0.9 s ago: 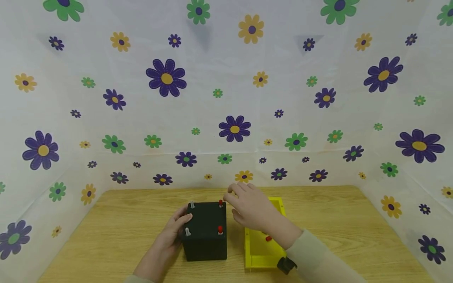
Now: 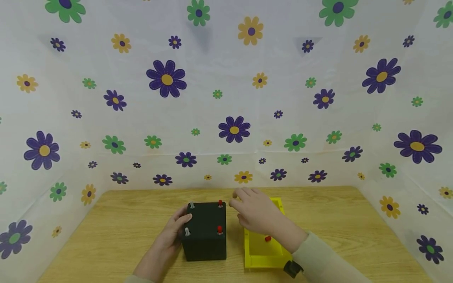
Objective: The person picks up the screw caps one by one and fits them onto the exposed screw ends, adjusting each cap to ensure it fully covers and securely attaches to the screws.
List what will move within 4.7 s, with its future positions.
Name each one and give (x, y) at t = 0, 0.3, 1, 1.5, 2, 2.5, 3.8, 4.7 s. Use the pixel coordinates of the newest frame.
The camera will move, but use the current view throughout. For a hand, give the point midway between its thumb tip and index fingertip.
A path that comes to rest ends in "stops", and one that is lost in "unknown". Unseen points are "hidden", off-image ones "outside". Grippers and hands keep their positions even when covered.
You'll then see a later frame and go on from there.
right hand: (227, 205) (229, 206) (235, 208) (238, 210) (241, 210) (244, 212) (248, 214) (251, 217)

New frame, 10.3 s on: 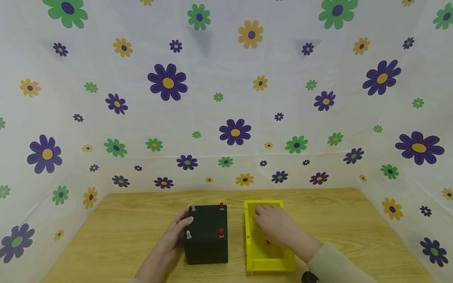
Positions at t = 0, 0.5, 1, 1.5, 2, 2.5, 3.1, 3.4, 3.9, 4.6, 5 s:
right hand: (251, 222) (251, 218) (249, 217) (248, 217) (245, 217) (242, 217) (238, 217) (237, 217) (230, 219) (226, 222) (221, 221)

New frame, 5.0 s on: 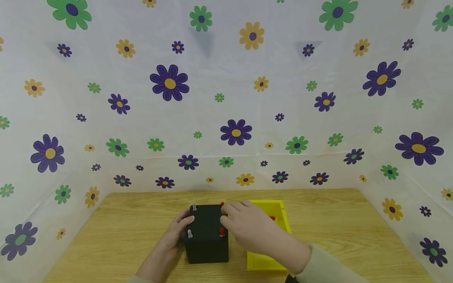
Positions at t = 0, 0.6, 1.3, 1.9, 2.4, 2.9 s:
right hand: (222, 220) (214, 222) (207, 221) (201, 224) (196, 227) (189, 221)

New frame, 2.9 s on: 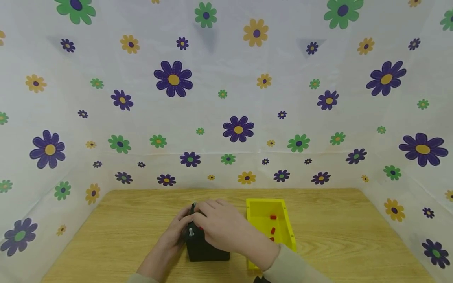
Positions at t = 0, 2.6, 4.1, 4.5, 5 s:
right hand: (194, 217) (184, 219) (188, 221) (192, 219) (197, 220)

